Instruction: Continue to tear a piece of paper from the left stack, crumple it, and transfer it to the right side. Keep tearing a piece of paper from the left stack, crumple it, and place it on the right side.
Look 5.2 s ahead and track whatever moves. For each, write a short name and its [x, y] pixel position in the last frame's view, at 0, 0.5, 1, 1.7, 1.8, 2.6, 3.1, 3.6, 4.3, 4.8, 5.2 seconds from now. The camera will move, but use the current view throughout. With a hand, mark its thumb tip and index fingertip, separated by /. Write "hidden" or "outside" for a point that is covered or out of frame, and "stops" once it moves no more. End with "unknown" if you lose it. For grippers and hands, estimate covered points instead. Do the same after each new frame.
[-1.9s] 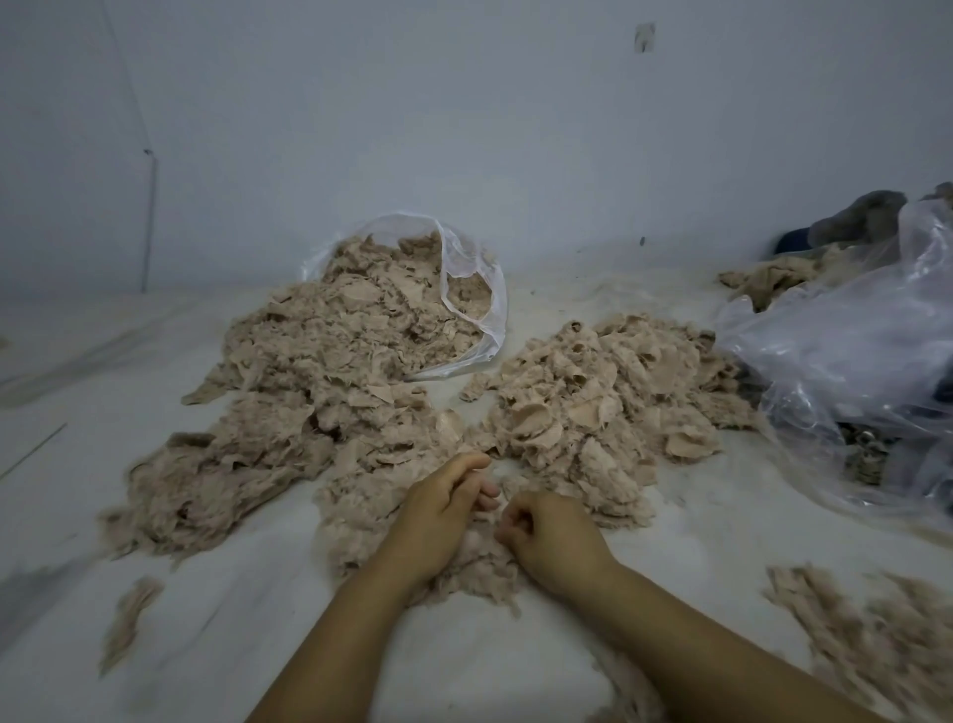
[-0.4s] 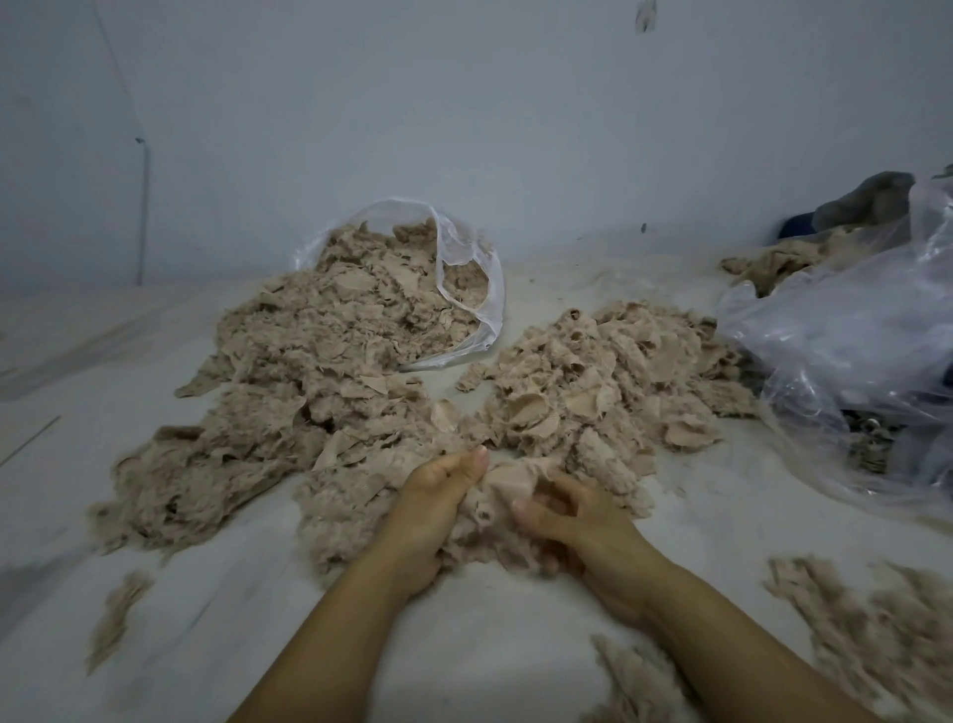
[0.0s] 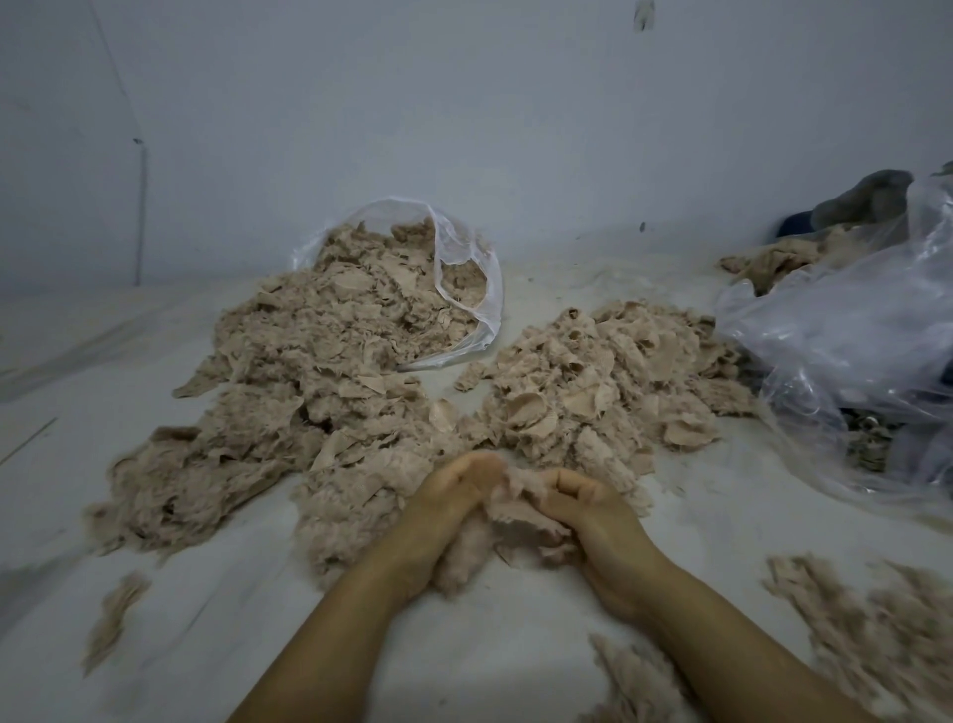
beige paper scrap: [521, 511] [526, 517] [536, 488] [512, 492] [515, 479] [504, 517] [510, 486] [519, 513] [548, 478] [532, 500] [544, 489]
left hand: [508, 459]/[527, 475] [528, 475]/[522, 468] [439, 434]/[448, 459] [498, 463]/[504, 460] [483, 455]/[496, 456] [494, 448]/[516, 459] [498, 467]/[498, 453] [519, 468]/[519, 490] [476, 433]/[492, 481] [510, 464]/[523, 481] [504, 450]/[510, 505]
right hand: [521, 493]/[522, 502] [515, 501]/[528, 519] [536, 468]/[535, 483] [522, 485]/[535, 490] [532, 482]/[552, 481] [506, 512]/[516, 513] [526, 472]/[530, 468] [520, 485]/[522, 494] [573, 444]/[578, 456] [517, 492]/[523, 503] [525, 481]/[530, 498]

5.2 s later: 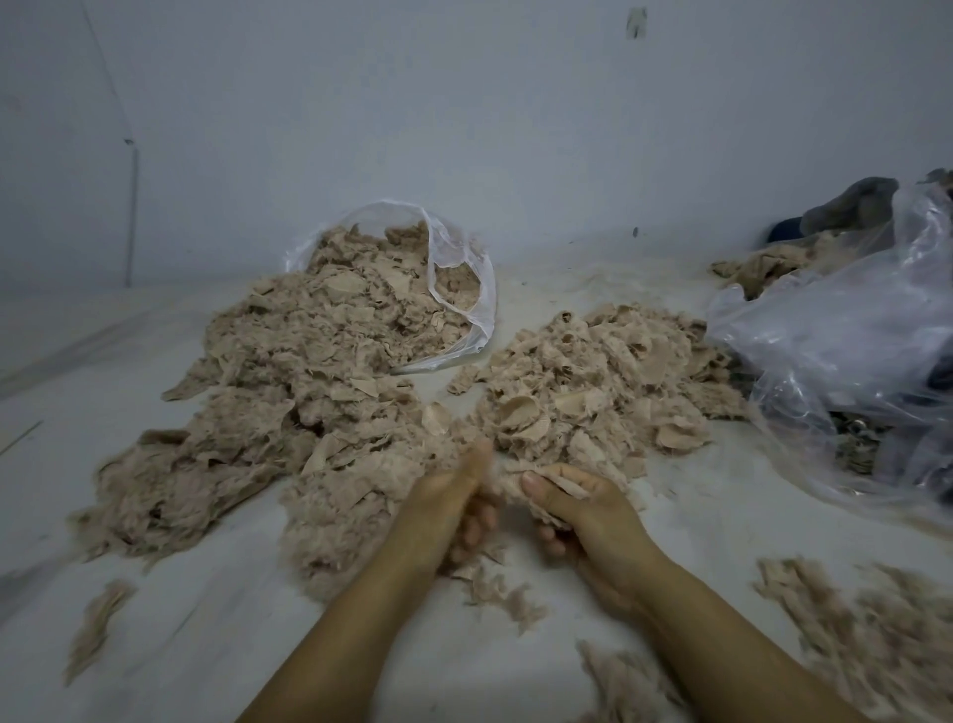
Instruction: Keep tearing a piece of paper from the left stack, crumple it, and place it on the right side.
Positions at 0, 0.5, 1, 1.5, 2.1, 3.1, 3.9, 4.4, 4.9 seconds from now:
beige paper scrap: [536, 493] [512, 508] [516, 501] [513, 500] [507, 508] [490, 509] [494, 510] [552, 393] hidden
left hand: [496, 454]/[502, 509] [501, 471]/[526, 490] [492, 457]/[513, 495] [499, 468]/[513, 502] [493, 486]/[517, 494] [485, 461]/[498, 471] [482, 460]/[492, 460] [439, 431]/[450, 449] [451, 523]/[434, 528]
right hand: [517, 485]/[523, 502] [525, 467]/[524, 513] [540, 461]/[532, 503] [539, 473]/[537, 500] [522, 487]/[520, 503] [500, 506]/[505, 529] [510, 491]/[524, 524] [561, 417]/[544, 425] [532, 559]/[572, 586]

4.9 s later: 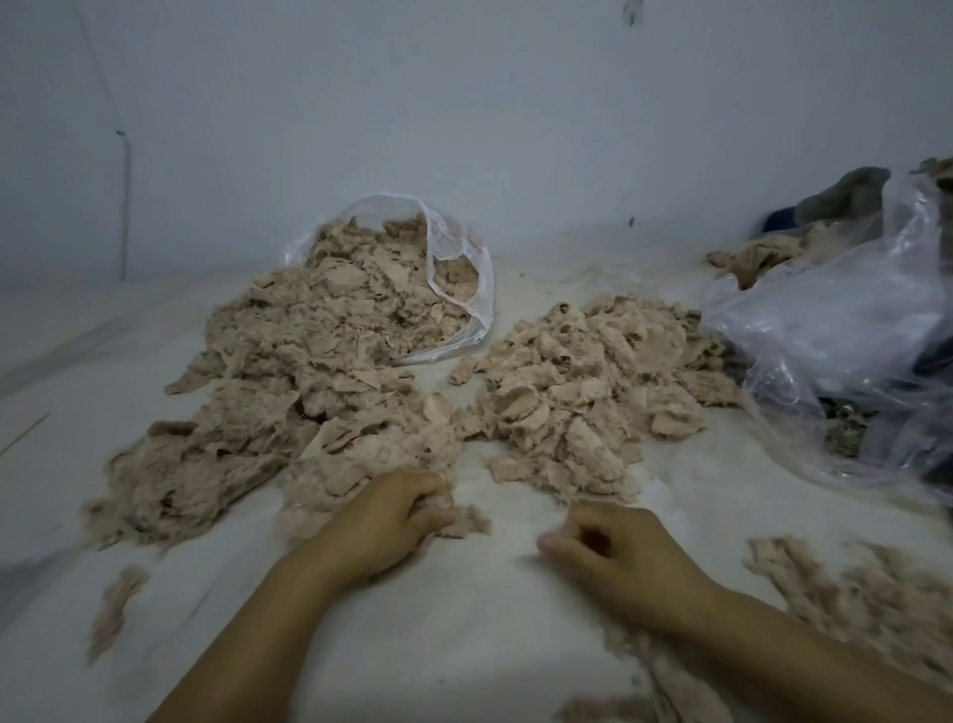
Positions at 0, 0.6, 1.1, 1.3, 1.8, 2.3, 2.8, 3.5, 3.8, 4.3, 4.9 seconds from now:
fluffy beige paper scrap: [454, 517] [522, 467] [506, 485] [518, 475] [502, 485] [476, 478] [514, 463] hidden hidden hidden hidden
flat beige paper scrap: hidden hidden hidden hidden hidden hidden hidden hidden [491, 478] [552, 449] [506, 485]
left hand: [455, 507]/[438, 512] [519, 492]/[508, 450] [500, 468]/[518, 474] [499, 449]/[509, 455] [491, 451]/[504, 471] [467, 443]/[470, 457] [463, 457]/[471, 448] [442, 467]/[465, 469] [403, 458]/[416, 475] [438, 494]/[448, 488] [489, 461]/[501, 457]
right hand: [533, 538]/[572, 563] [511, 469]/[527, 475] [520, 452]/[515, 464] [520, 463]/[528, 477] [506, 483]/[517, 483] [496, 486]/[503, 506] [529, 448]/[531, 451] [451, 512]/[453, 515] [509, 461]/[511, 478] [574, 428]/[574, 455] [498, 480]/[502, 469]

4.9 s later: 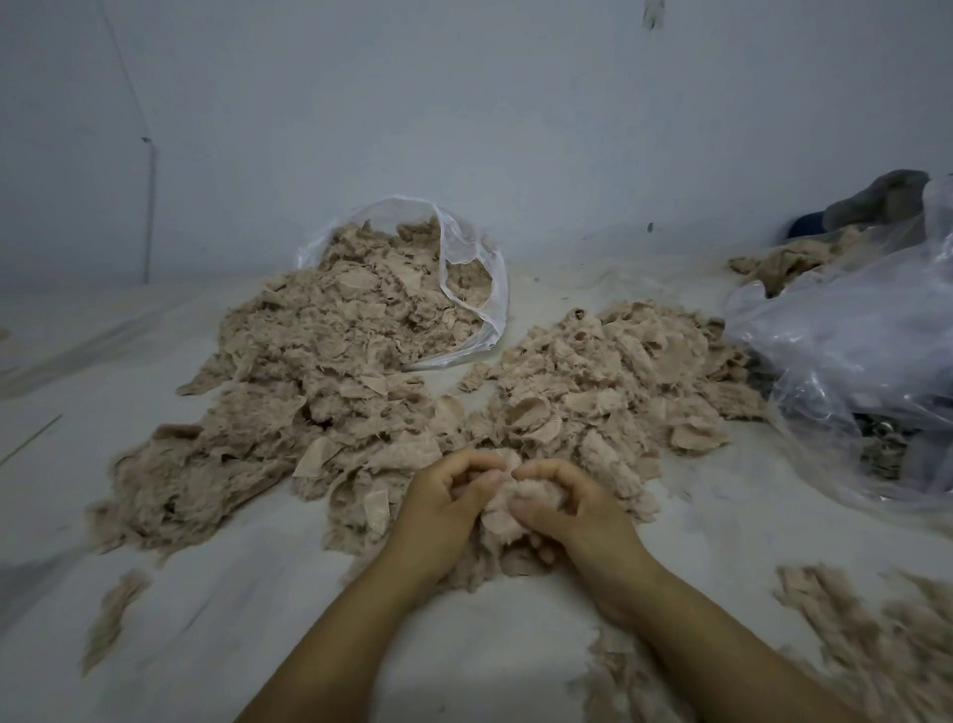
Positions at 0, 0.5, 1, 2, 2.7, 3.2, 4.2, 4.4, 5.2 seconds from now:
flat beige paper scrap: [514, 501] [513, 515] [639, 408] [636, 448] stops
ragged beige paper scrap: hidden hidden hidden [532, 494] [515, 490] [521, 525] [517, 535] [527, 527] [520, 503]
left hand: [497, 474]/[510, 470] [503, 469]/[515, 491] [461, 440]/[466, 478] [477, 504]/[473, 527] [503, 489]/[524, 491] [514, 477]/[524, 502] [492, 470]/[511, 473] [520, 506]/[528, 491] [472, 443]/[483, 486]
right hand: [506, 494]/[511, 483] [508, 485]/[510, 498] [597, 413]/[558, 431] [552, 460]/[558, 455] [522, 494]/[517, 479] [507, 492]/[519, 498] [509, 506]/[511, 502] [518, 496]/[516, 484] [533, 473]/[530, 489]

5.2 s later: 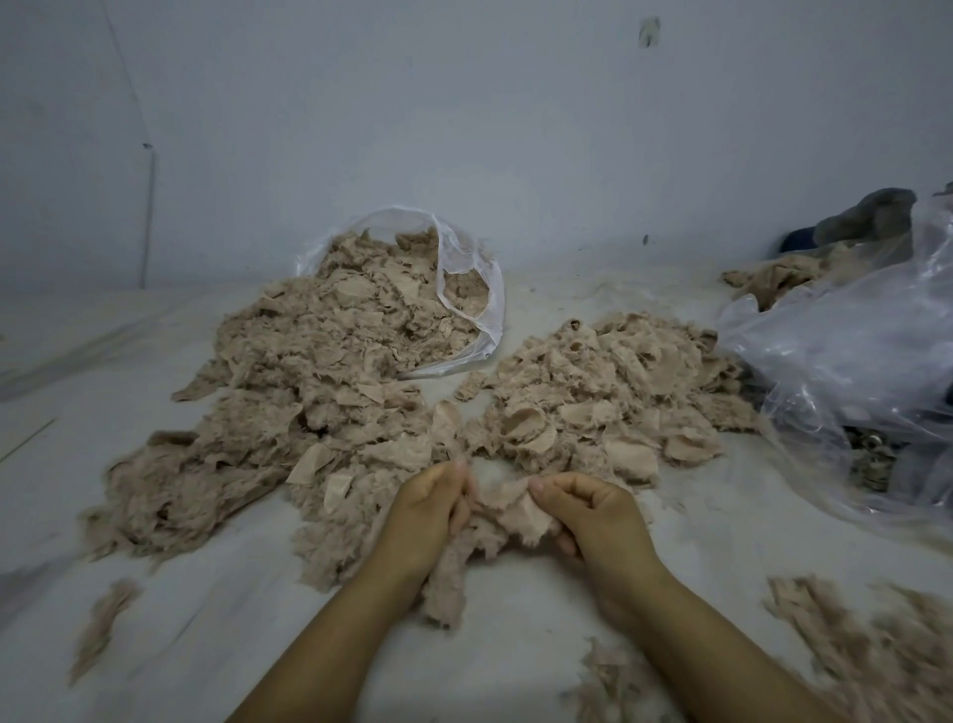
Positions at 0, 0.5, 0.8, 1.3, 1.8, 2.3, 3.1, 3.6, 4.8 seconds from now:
ragged beige paper scrap: [515, 513] [510, 527] [588, 400] [607, 448] stops
small beige paper scrap: hidden hidden [467, 543] [513, 517] [501, 497] [535, 496] [521, 510] [496, 496] [503, 524]
left hand: [468, 453]/[478, 496] [495, 478]/[489, 523] [491, 485]/[483, 477] [501, 506]/[508, 482] [483, 490]/[485, 481] [497, 525]/[493, 501] [519, 498]/[525, 492] [479, 469]/[488, 491] [492, 505]/[499, 492]
right hand: [528, 483]/[525, 499] [502, 506]/[506, 524] [559, 451]/[533, 441] [511, 492]/[507, 507] [525, 492]/[540, 511] [538, 476]/[546, 491] [508, 501]/[515, 508] [515, 487]/[514, 502] [491, 506]/[503, 507]

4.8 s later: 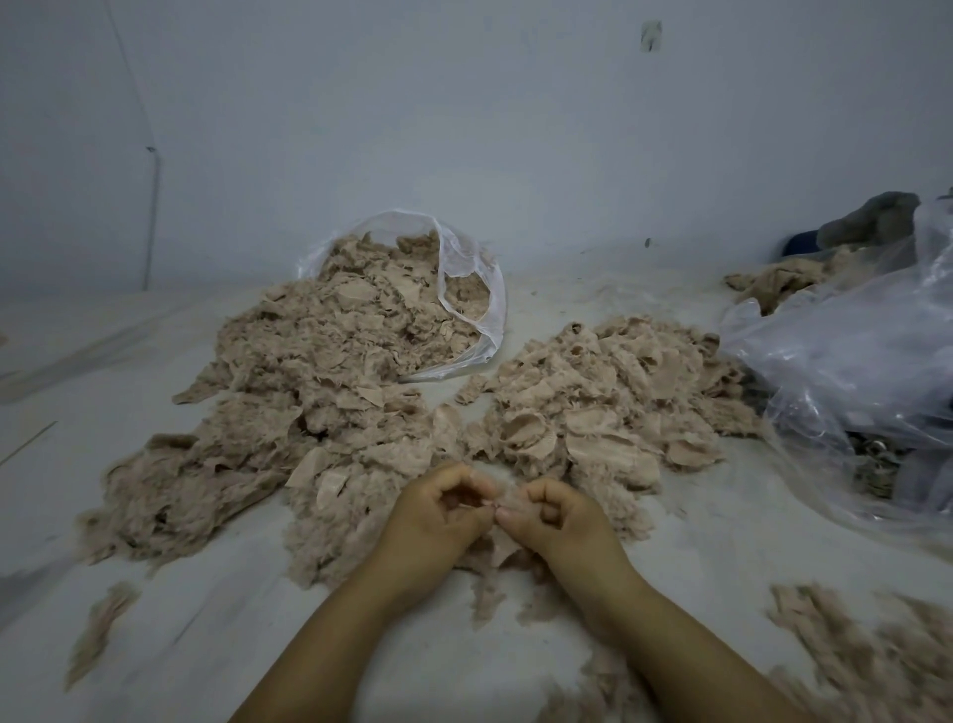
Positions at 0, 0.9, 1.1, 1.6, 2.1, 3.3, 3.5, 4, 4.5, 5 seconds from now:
small beige paper scrap: [502, 529] [507, 513] [528, 528] [496, 512] [482, 526] hidden hidden hidden hidden hidden
beige paper scrap: hidden hidden hidden hidden hidden [496, 510] [491, 517] [512, 530] [498, 540] [523, 518]
left hand: [491, 510]/[498, 497] [488, 490]/[486, 488] [456, 454]/[460, 449] [483, 477]/[496, 498] [490, 501]/[488, 500] [467, 501]/[482, 510] [474, 502]/[469, 530] [457, 452]/[480, 473] [497, 497]/[490, 472] [423, 453]/[432, 475]
right hand: [490, 511]/[502, 512] [537, 479]/[543, 498] [534, 482]/[535, 500] [489, 505]/[507, 491] [501, 514]/[495, 515] [528, 491]/[527, 512] [506, 501]/[502, 516] [534, 517]/[512, 520] [506, 504]/[510, 498] [526, 490]/[527, 495]

